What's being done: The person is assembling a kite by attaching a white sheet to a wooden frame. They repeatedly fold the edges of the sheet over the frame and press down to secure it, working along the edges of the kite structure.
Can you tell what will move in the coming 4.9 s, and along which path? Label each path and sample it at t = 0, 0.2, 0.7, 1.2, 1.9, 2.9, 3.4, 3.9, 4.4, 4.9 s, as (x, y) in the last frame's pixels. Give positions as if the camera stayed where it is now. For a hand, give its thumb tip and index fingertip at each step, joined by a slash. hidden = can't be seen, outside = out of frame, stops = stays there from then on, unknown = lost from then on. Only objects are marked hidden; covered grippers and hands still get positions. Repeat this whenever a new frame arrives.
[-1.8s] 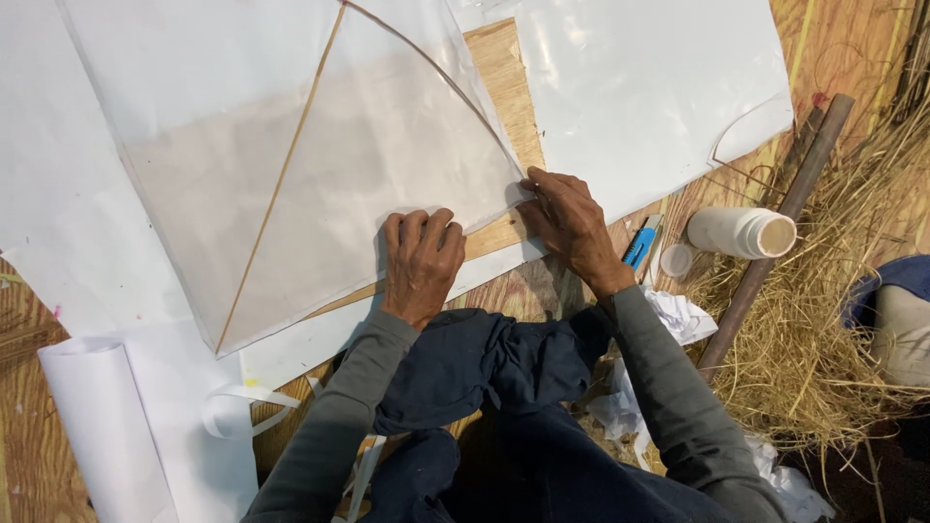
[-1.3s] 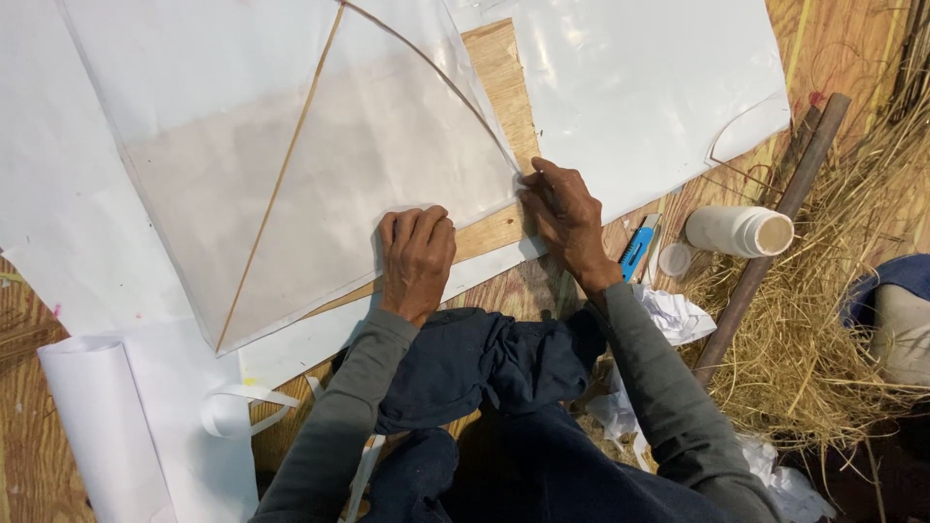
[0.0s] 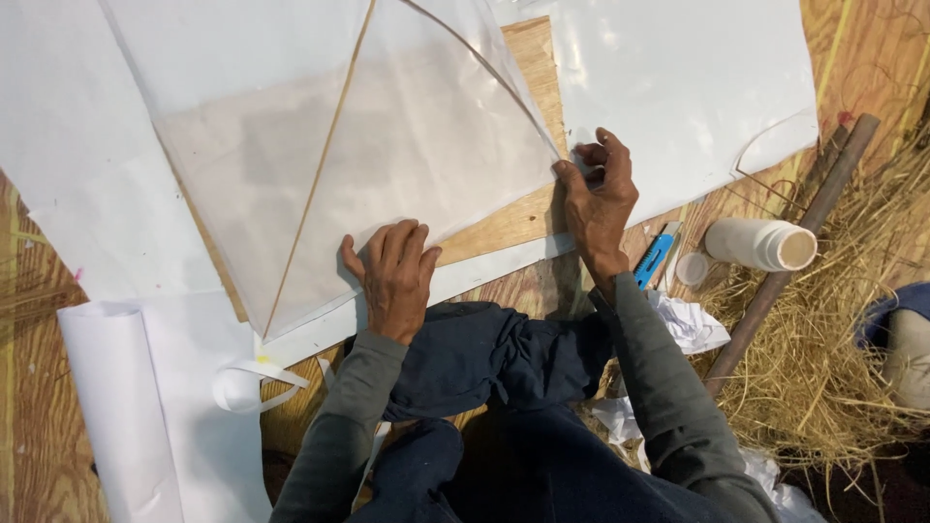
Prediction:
white translucent kite with wooden frame: (341, 96) (341, 102) (341, 106) (343, 104) (345, 117) (359, 59) (361, 56) (362, 54) (356, 72) (352, 79)
left hand: (438, 250)/(424, 230) (423, 242)/(421, 227) (422, 242)/(423, 229) (354, 255)/(342, 234) (286, 322)/(266, 310) (380, 259)/(365, 244) (369, 257)/(367, 246) (367, 259)/(367, 246) (361, 289)/(330, 269) (344, 285)/(333, 271)
right hand: (558, 162)/(598, 133) (559, 161)/(598, 134) (455, 215)/(508, 165) (563, 168)/(608, 137) (467, 262)/(463, 233) (440, 271)/(415, 239) (432, 268)/(409, 232) (438, 255)/(416, 208) (413, 295)/(391, 244) (393, 312)/(364, 274)

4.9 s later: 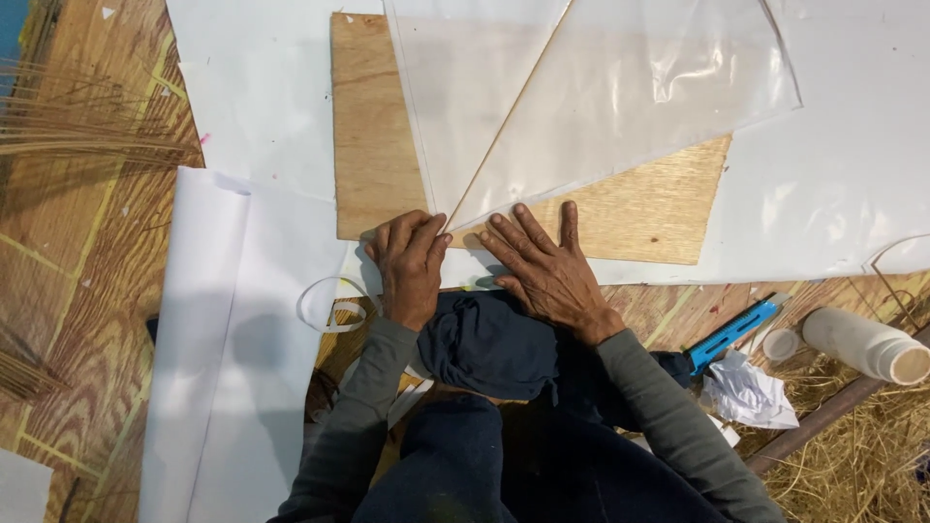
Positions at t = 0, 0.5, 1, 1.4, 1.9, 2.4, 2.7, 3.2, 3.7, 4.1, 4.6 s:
white translucent kite with wooden frame: (549, 36) (550, 36) (551, 37) (553, 33) (554, 28) (558, 25) (558, 23) (542, 29) (487, 37) stops
left hand: (450, 236)/(443, 220) (436, 230)/(442, 218) (438, 231)/(443, 219) (445, 229)/(446, 220) (441, 227)/(443, 217) (441, 225)/(442, 219) (440, 225)/(442, 220) (395, 226)/(399, 210) (519, 256)/(503, 200) (529, 261)/(510, 195) (502, 260)/(480, 194)
right hand: (491, 280)/(479, 233) (485, 278)/(475, 229) (452, 291)/(439, 237) (529, 248)/(537, 185) (489, 209)/(526, 152) (560, 167)/(635, 115) (653, 133)/(760, 91) (729, 141)/(783, 103) (499, 166)/(527, 110) (513, 124)/(538, 62) (659, 84)/(704, 26)

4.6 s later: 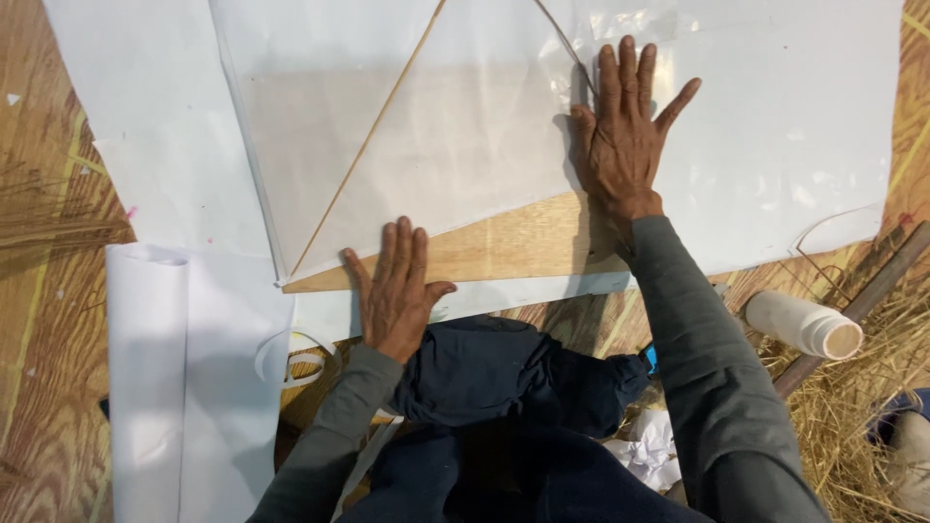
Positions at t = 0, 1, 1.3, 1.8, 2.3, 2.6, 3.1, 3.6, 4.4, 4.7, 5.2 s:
white translucent kite with wooden frame: (400, 80) (418, 43) (417, 44) (421, 35) (417, 23) (408, 49) (411, 47) (460, 89) (403, 76) stops
left hand: (455, 289)/(419, 233) (394, 301)/(352, 259) (402, 303)/(360, 260) (402, 309)/(361, 262) (456, 329)/(435, 277) (436, 321)/(433, 294) (461, 293)/(465, 286) (335, 227)/(345, 233) (254, 254)/(260, 253) (256, 261)/(266, 260) (293, 264)/(306, 266)
right hand: (573, 108)/(605, 50) (441, 239)/(427, 194) (395, 303)/(383, 243) (574, 181)/(618, 112) (552, 243)/(568, 194) (522, 286)/(543, 267) (507, 282)/(531, 276) (596, 305)/(617, 296) (625, 243)/(635, 241) (615, 243)/(634, 236) (624, 239)/(643, 223)

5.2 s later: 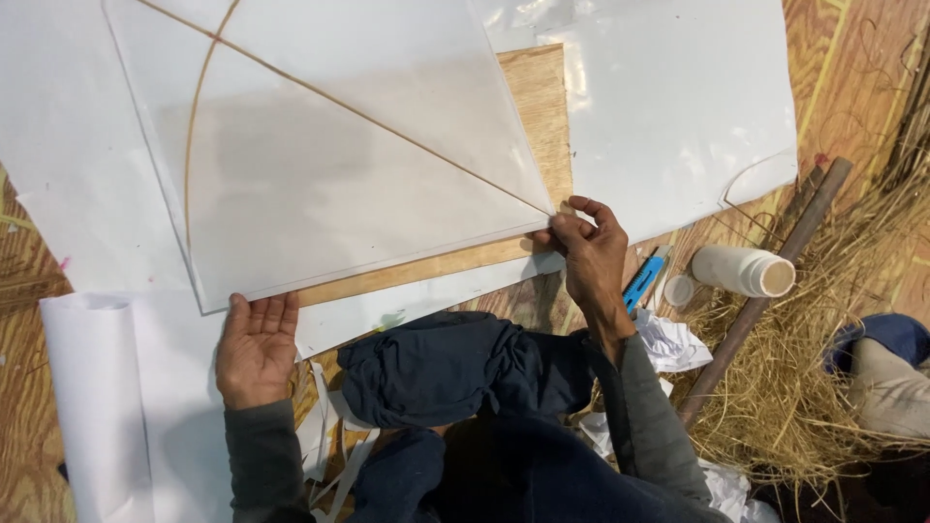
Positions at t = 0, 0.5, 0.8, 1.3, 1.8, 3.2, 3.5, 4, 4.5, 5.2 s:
left hand: (235, 291)/(250, 293) (494, 265)/(493, 243) (511, 229)/(526, 221) (516, 224)/(513, 230) (516, 225)/(509, 230) (514, 225)/(515, 229) (512, 222)/(514, 230) (521, 218)/(509, 226) (520, 213)/(505, 223) (464, 235)/(448, 247)
right hand: (554, 218)/(570, 201) (552, 212)/(574, 205) (555, 209)/(576, 204) (554, 229)/(580, 192) (554, 221)/(561, 189) (555, 220)/(552, 191) (560, 222)/(573, 183) (554, 213)/(558, 176) (557, 229)/(557, 207) (518, 250)/(532, 211)

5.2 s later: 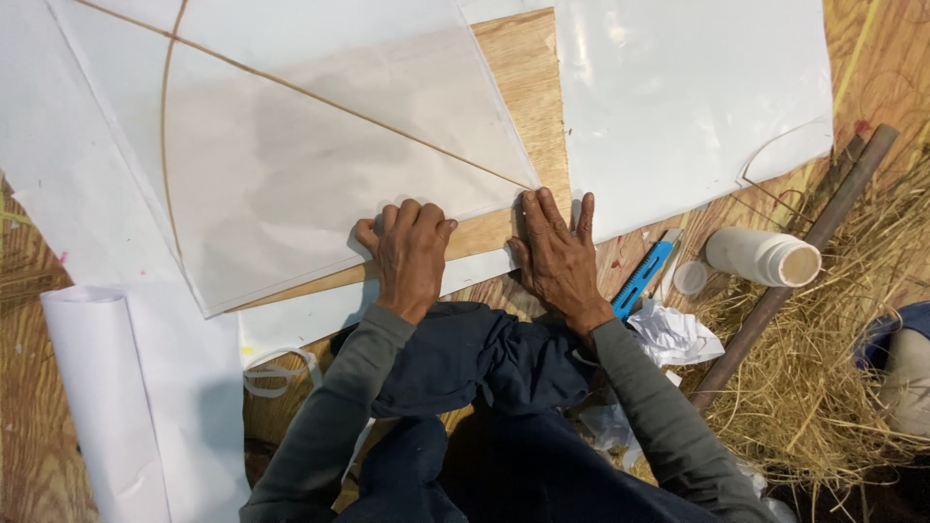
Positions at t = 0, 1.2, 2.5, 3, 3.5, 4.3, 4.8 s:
white translucent kite with wooden frame: (275, 80) (297, 74) (294, 77) (297, 77) (295, 75) (326, 32) (315, 39)
left hand: (453, 221)/(437, 234) (478, 186)/(463, 200) (299, 273)/(308, 293) (314, 283)/(304, 297) (311, 284)/(306, 296) (363, 265)/(346, 259) (348, 269)/(342, 269)
right hand: (510, 237)/(523, 195) (479, 226)/(489, 174) (475, 228)/(489, 174) (413, 263)/(429, 201) (444, 243)/(463, 179) (404, 255)/(389, 208) (373, 245)/(337, 228)

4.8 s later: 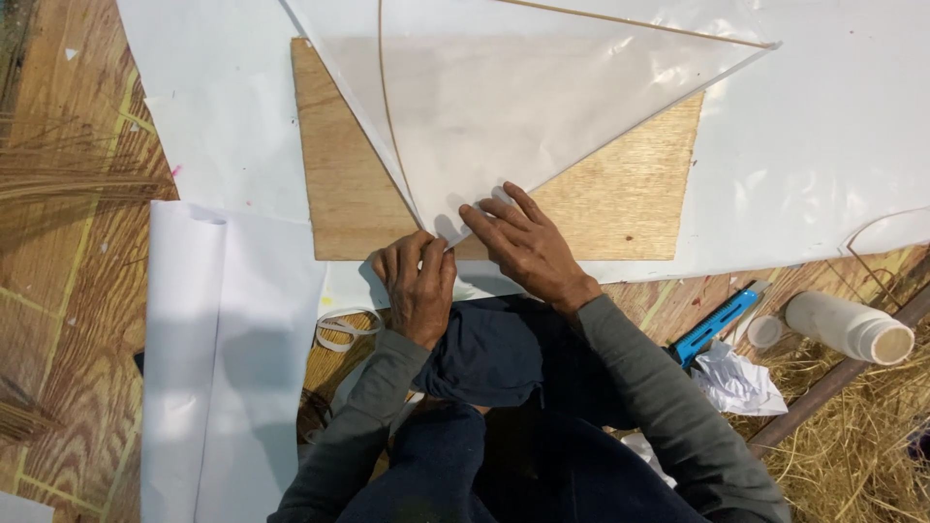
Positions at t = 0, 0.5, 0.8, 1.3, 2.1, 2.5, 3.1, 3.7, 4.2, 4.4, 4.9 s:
left hand: (450, 248)/(445, 246) (439, 256)/(441, 252) (441, 250)/(441, 249) (432, 242)/(426, 236) (434, 241)/(434, 243) (431, 243)/(429, 247) (401, 239)/(401, 228) (409, 248)/(455, 224) stops
right hand: (486, 230)/(460, 206) (480, 232)/(460, 207) (486, 221)/(472, 190) (485, 216)/(477, 176) (551, 228)/(565, 158) (550, 192)/(563, 144) (525, 199)/(525, 151) (532, 200)/(543, 135) (517, 196)/(557, 133) (486, 201)/(543, 136) (545, 179)/(615, 135)

